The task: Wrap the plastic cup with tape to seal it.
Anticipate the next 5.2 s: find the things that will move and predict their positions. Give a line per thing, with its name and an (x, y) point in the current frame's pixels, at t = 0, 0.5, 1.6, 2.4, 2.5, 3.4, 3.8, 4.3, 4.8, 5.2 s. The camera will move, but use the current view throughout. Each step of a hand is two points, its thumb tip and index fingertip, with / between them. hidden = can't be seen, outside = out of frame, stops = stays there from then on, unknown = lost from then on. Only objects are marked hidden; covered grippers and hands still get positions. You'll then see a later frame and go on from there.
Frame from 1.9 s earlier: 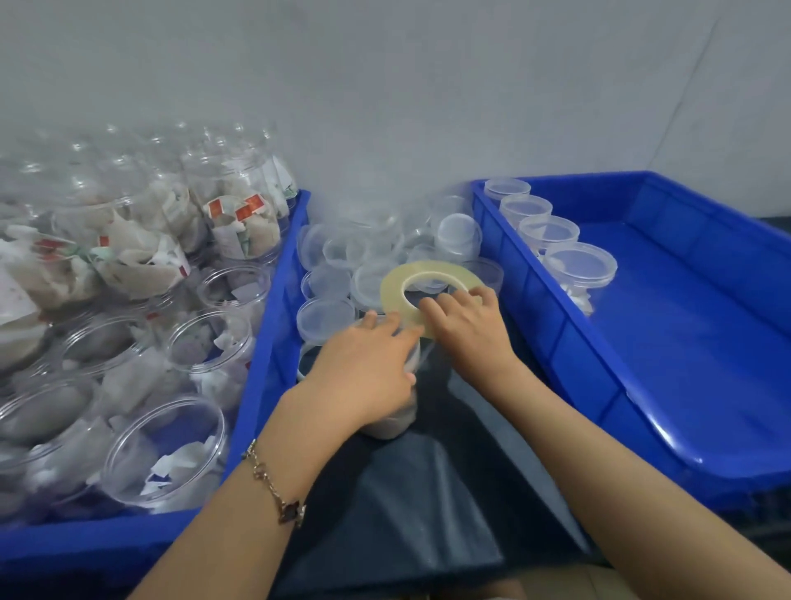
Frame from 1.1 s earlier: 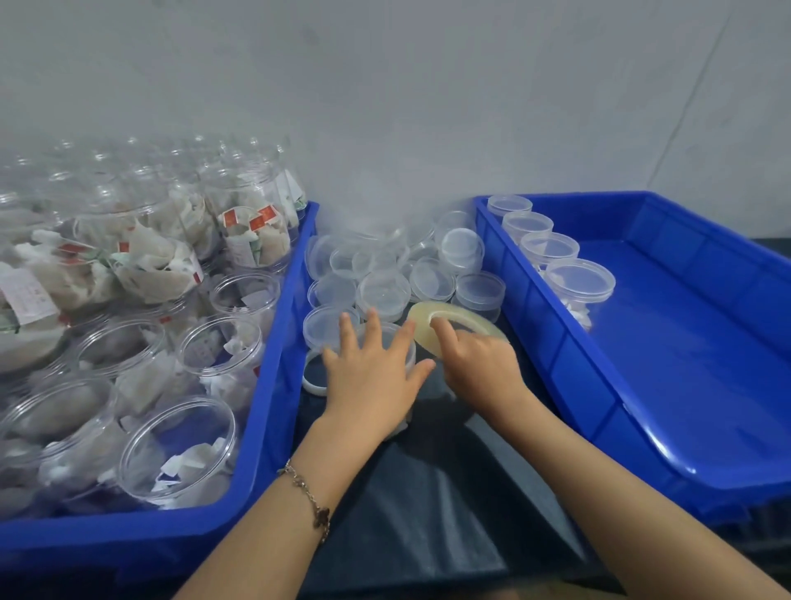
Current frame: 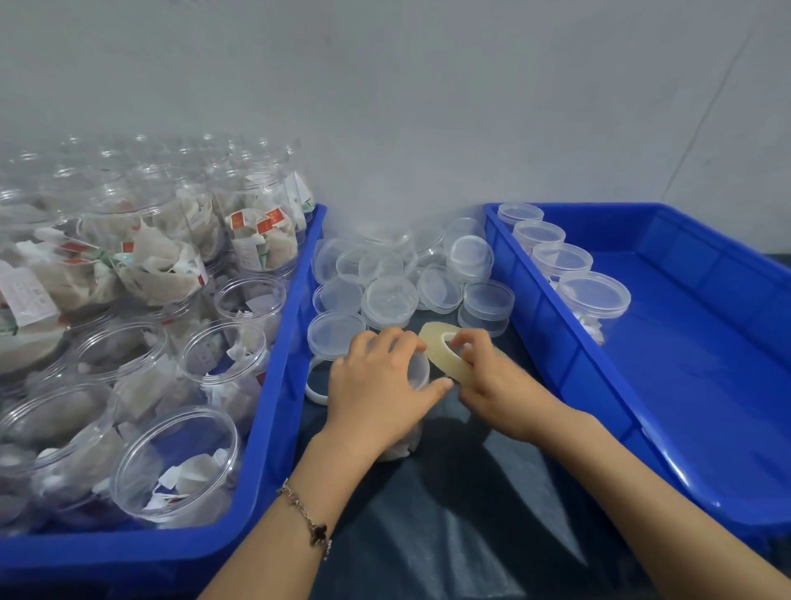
roll of clear yellowish tape: (455, 355) (439, 327) (456, 336) (470, 355) (488, 364) (476, 360) (459, 344) (448, 337) (439, 316) (432, 301)
clear plastic cup of sachets with lid: (395, 402) (395, 403) (403, 426) (405, 420) (404, 422) (405, 419) (401, 410) (400, 398) (400, 397) (412, 413)
left hand: (447, 377)/(421, 343) (437, 371)/(422, 342) (473, 405)/(446, 366) (450, 386)/(426, 356) (453, 387)/(428, 354) (449, 378)/(424, 359) (439, 361)/(416, 354) (432, 352)/(410, 337) (439, 359)/(415, 339) (458, 370)/(425, 349)
right hand: (457, 386)/(448, 348) (451, 345)/(447, 338) (457, 365)/(472, 361) (451, 368)/(458, 318) (447, 388)/(461, 314) (442, 375)/(438, 334) (436, 354)/(429, 319) (431, 334)/(425, 309) (444, 319)/(436, 303) (420, 300)/(419, 271)

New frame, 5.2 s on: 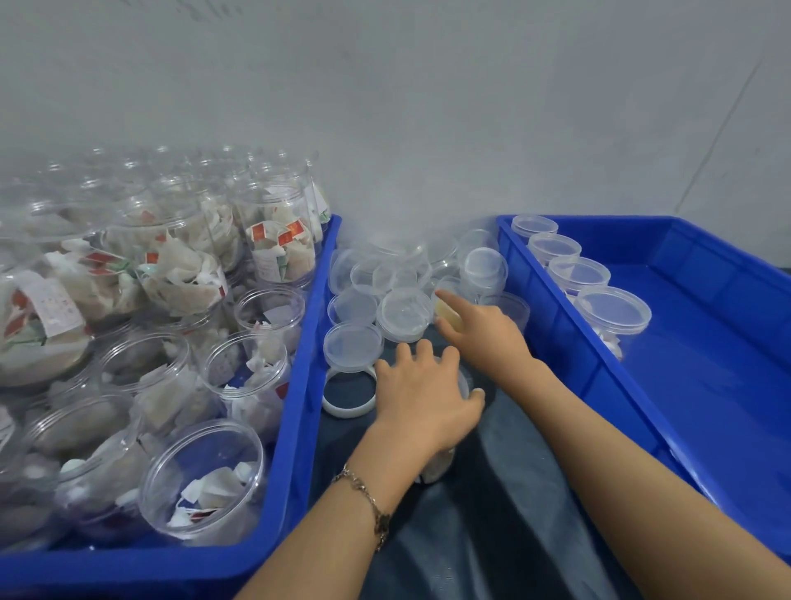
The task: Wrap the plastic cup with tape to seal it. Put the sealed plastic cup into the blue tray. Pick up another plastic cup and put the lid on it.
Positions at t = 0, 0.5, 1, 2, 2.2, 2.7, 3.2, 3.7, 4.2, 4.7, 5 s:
roll of clear yellowish tape: (451, 314) (493, 383) (484, 390) (484, 390) (484, 390) (484, 390) (484, 390) (484, 390) (484, 390) (484, 390) (476, 390)
clear plastic cup of sachets with lid: (433, 428) (435, 428) (424, 418) (671, 371) (655, 378) (650, 369) stops
clear plastic cup of sachets: (176, 262) (176, 262) (176, 262) (176, 262) (176, 262) (176, 262) (176, 262) (173, 248) (236, 212) (418, 375) (413, 378)
left hand: (480, 386)/(444, 364) (470, 362)/(444, 367) (375, 404)/(352, 371) (676, 373)/(656, 338) (665, 393)/(638, 349) (585, 366)/(555, 322) (301, 287)/(246, 261) (198, 264)/(110, 247) (267, 225)/(173, 195) (455, 385)/(386, 359) (450, 397)/(380, 369)
right hand: (438, 313)/(437, 284) (446, 397)/(446, 379) (466, 438)/(461, 376) (650, 386)/(659, 359) (652, 400)/(659, 370) (663, 364)/(716, 280) (352, 318)/(356, 266) (201, 283)/(215, 230) (260, 255)/(276, 187) (424, 418)/(438, 365) (472, 386)/(462, 348)

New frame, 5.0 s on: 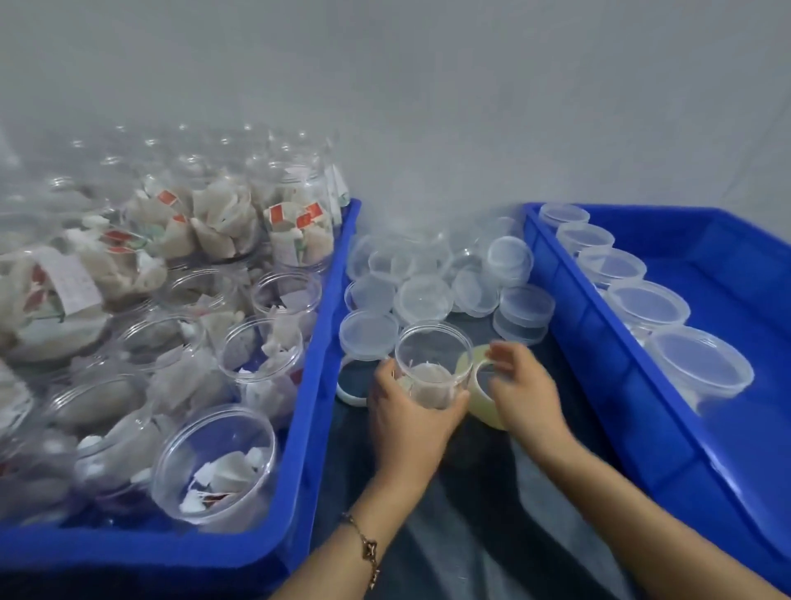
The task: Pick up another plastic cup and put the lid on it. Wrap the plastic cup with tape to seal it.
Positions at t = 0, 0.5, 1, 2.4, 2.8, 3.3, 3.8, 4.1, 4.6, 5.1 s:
roll of clear yellowish tape: (497, 386) (508, 388) (508, 388) (508, 388) (508, 388) (508, 388) (508, 388) (508, 388) (536, 424) (557, 432)
clear plastic cup of sachets: (431, 371) (433, 370) (432, 372) (431, 376) (427, 386) (427, 384) (431, 371) (432, 373) (437, 376) (394, 374)
translucent round plastic lid: (526, 304) (523, 303) (481, 260) (430, 352) (428, 354) (429, 355) (431, 351) (433, 350) (438, 354) (364, 350)
left hand: (469, 393)/(397, 360) (469, 403)/(397, 365) (472, 400)/(401, 360) (465, 401)/(396, 360) (460, 401)/(410, 359) (468, 402)/(406, 346) (472, 406)/(410, 351) (472, 411)/(401, 353) (471, 419)/(399, 358) (417, 379)/(362, 378)
right hand: (493, 382)/(483, 342) (526, 320)/(525, 305) (524, 264)/(506, 255) (392, 311)/(427, 314) (382, 345)/(394, 335) (382, 363)/(376, 323) (452, 310)/(442, 286) (477, 422)/(492, 384) (481, 451)/(519, 448) (499, 450)/(535, 453)

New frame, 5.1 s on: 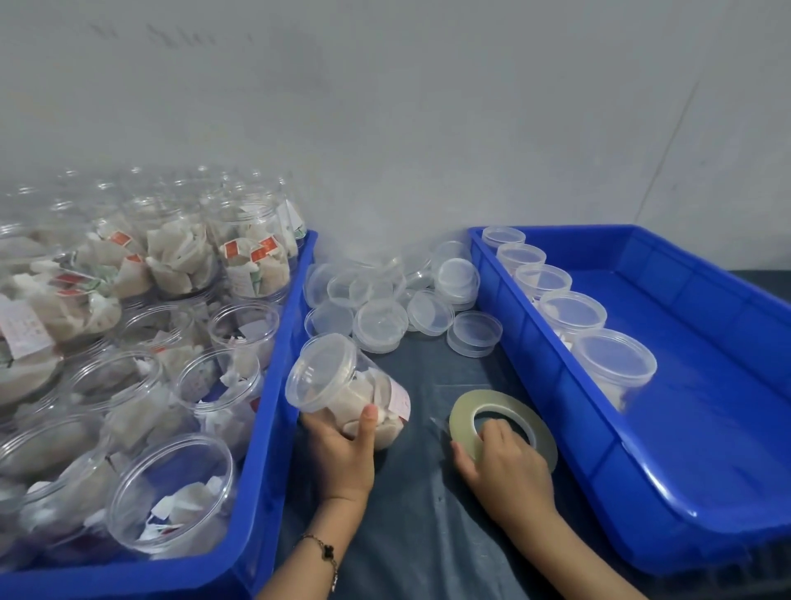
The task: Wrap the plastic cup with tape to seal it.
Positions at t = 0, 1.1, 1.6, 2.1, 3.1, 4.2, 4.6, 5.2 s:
roll of clear yellowish tape: (503, 433) (483, 467) (492, 475) (507, 400) (502, 384) (493, 389) (501, 374) (475, 347)
clear plastic cup of sachets: (351, 392) (394, 398) (394, 398) (394, 398) (394, 398) (394, 398) (402, 399) (404, 405)
translucent round plastic lid: (321, 372) (394, 370) (394, 370) (394, 370) (394, 370) (394, 370) (403, 372) (402, 373)
left hand: (369, 394)/(322, 400) (440, 450)/(445, 450) (380, 422)/(377, 425) (366, 401)/(364, 410) (377, 405)/(369, 410) (357, 402)/(328, 393) (455, 407)/(423, 341) (427, 398)/(437, 365)
right hand: (455, 457)/(486, 455) (455, 481)/(480, 484) (485, 514)/(483, 455) (477, 411)/(490, 379) (478, 396)/(492, 377) (478, 400)/(491, 377) (475, 380)/(495, 367) (467, 366)/(468, 348)

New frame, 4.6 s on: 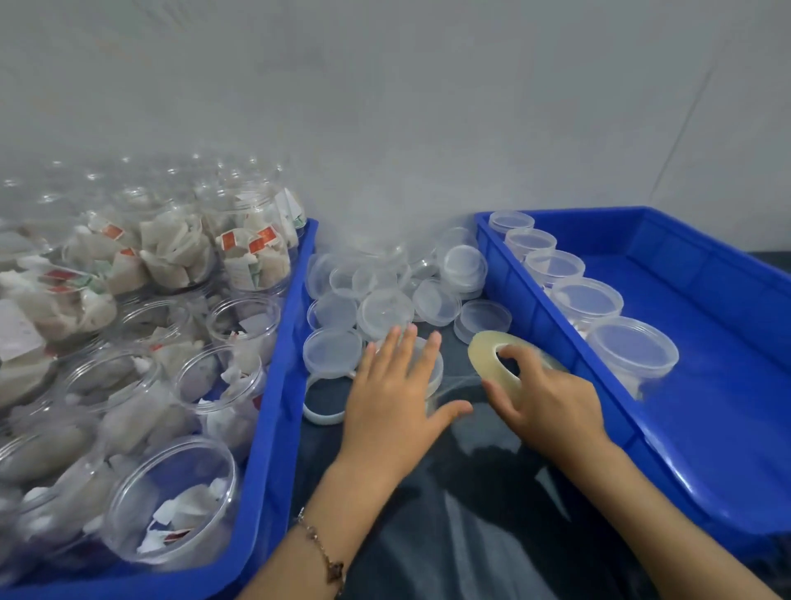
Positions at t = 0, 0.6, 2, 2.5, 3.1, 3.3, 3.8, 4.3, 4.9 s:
roll of clear yellowish tape: (514, 367) (484, 338) (477, 325) (441, 333) (470, 336) (450, 328) (434, 329) (459, 338) (480, 392)
clear plastic cup of sachets: (410, 393) (412, 401) (412, 407) (412, 408) (406, 411) (408, 411) (409, 410) (414, 413) (414, 416)
left hand: (466, 403)/(431, 334) (437, 393)/(446, 358) (447, 387)/(442, 336) (467, 401)/(444, 339) (436, 405)/(457, 362) (427, 409)/(456, 371) (470, 401)/(450, 363) (459, 382)/(413, 329) (462, 395)/(416, 327)
right hand: (487, 374)/(506, 359) (476, 358)/(477, 339) (471, 354)/(475, 355) (424, 366)/(430, 324) (502, 360)/(490, 354) (476, 359)/(466, 344) (434, 350)/(435, 340) (489, 355)/(471, 328) (466, 418)/(480, 415)

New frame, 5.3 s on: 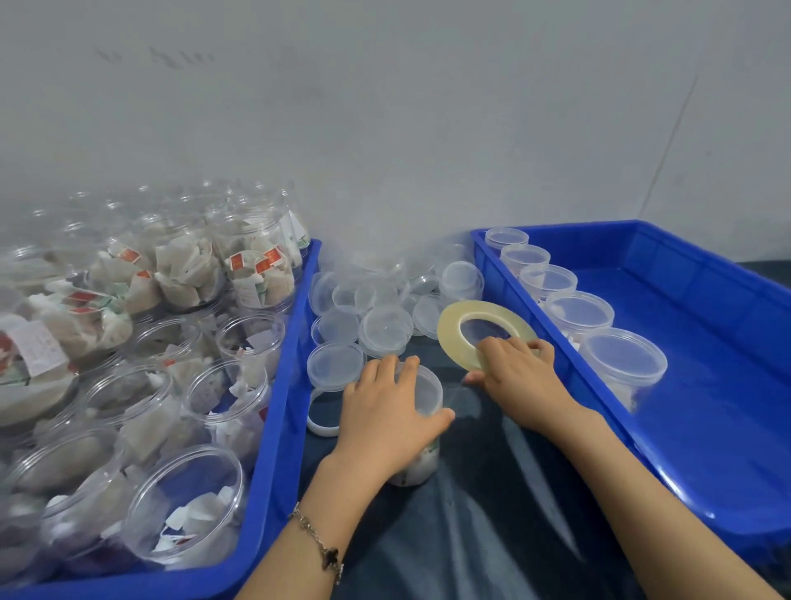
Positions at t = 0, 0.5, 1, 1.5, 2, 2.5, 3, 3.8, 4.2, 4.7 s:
roll of clear yellowish tape: (488, 336) (448, 354) (460, 399) (470, 396) (483, 370) (477, 380) (448, 378) (427, 339) (468, 389) (462, 404)
clear plastic cup of sachets: (410, 426) (411, 437) (398, 442) (389, 433) (390, 435) (392, 435) (395, 430) hidden hidden (390, 429)
translucent round plastic lid: (407, 391) (411, 400) (398, 402) (388, 401) (389, 402) (390, 402) hidden hidden hidden (389, 400)
left hand: (453, 402)/(413, 342) (454, 424)/(437, 368) (432, 415)/(439, 375) (448, 423)/(416, 352) (435, 408)/(420, 363) (425, 393)/(411, 370) (420, 385)/(408, 376) (425, 408)/(416, 404) (442, 372)/(425, 354) (358, 419)/(351, 390)
right hand: (461, 369)/(488, 364) (430, 377)/(442, 356) (437, 410)/(445, 364) (439, 418)/(444, 367) (433, 403)/(450, 355) (430, 400)/(440, 366) (422, 385)/(425, 365) (406, 335)/(413, 331) (427, 401)/(433, 389) (424, 468)/(402, 394)

